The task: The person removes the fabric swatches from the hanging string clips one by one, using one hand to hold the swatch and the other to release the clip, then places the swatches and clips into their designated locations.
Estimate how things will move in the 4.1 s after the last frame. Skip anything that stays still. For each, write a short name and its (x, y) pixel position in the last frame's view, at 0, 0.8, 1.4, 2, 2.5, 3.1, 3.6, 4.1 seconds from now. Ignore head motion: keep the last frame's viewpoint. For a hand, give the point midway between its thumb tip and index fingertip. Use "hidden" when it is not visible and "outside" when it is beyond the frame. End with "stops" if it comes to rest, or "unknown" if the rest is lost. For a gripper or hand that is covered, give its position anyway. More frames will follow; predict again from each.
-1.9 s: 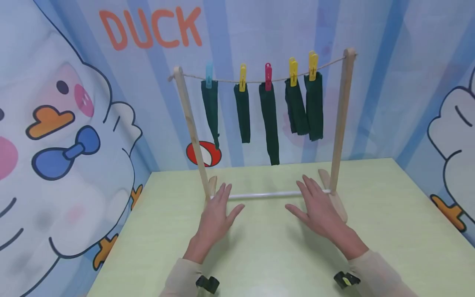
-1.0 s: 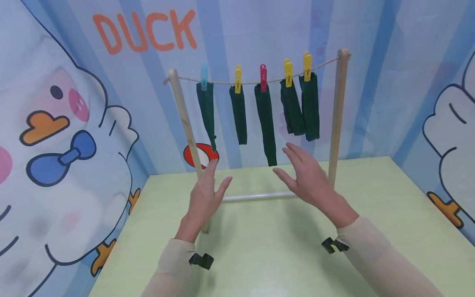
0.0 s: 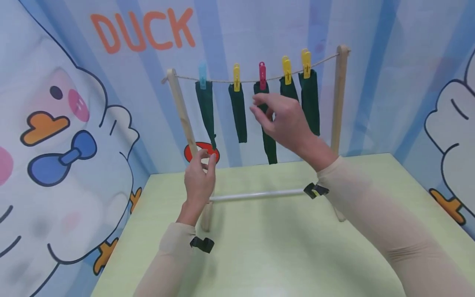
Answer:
left hand: (214, 153) (211, 141) (212, 133) (209, 126) (211, 130) (212, 132) stops
right hand: (250, 110) (227, 74) (203, 66) (203, 69) (200, 68) (201, 73) stops

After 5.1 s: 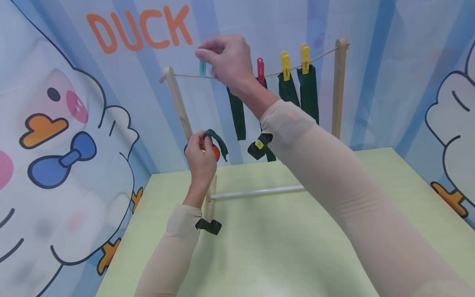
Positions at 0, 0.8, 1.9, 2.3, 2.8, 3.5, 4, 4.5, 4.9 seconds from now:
light blue clothespin: (203, 66) (215, 79) (284, 161) (307, 181) (324, 199) (355, 231) (360, 238) stops
tapered dark green fabric strip: (216, 137) (217, 140) (221, 168) (224, 180) (227, 192) (228, 206) (228, 225) (230, 233) (228, 236)
left hand: (211, 136) (212, 139) (215, 163) (218, 174) (221, 185) (223, 203) (226, 219) (226, 227) (223, 229)
right hand: (201, 58) (212, 78) (276, 151) (297, 172) (313, 187) (336, 220) (340, 224) stops

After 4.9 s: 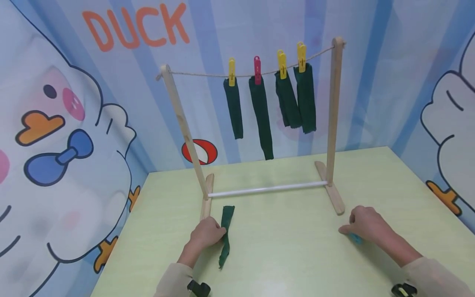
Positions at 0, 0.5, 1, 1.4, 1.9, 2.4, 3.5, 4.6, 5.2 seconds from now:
left hand: (221, 227) (221, 228) (221, 229) (221, 228) (221, 214) (219, 194) (227, 169) (228, 144) (231, 136)
right hand: (336, 221) (337, 222) (337, 221) (335, 218) (328, 196) (315, 180) (287, 162) (265, 138) (255, 122)

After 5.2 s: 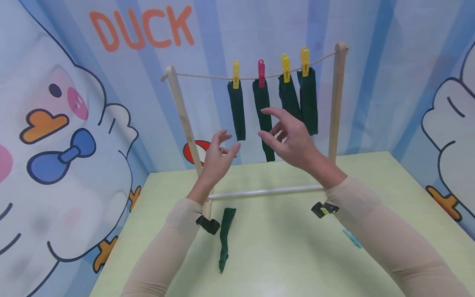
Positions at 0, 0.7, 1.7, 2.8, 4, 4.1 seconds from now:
left hand: (234, 137) (235, 133) (238, 129) (241, 134) stops
right hand: (258, 125) (247, 108) (242, 82) (232, 69) (232, 73) (232, 74)

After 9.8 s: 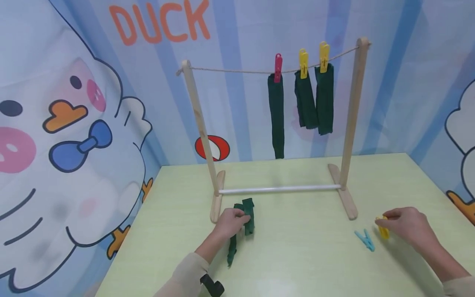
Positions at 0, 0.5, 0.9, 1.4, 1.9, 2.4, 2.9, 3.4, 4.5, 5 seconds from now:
yellow clothespin: (383, 229) (384, 232) (385, 238) (386, 240) stops
short dark green fabric strip: (249, 215) (251, 227) (250, 229) (249, 232) stops
left hand: (248, 213) (247, 229) (247, 232) (245, 235) (244, 235) (245, 235) (246, 232) (246, 210) (258, 167) (258, 152)
right hand: (369, 214) (369, 218) (369, 220) (368, 222) (368, 222) (368, 221) (371, 216) (359, 200) (316, 151) (300, 124)

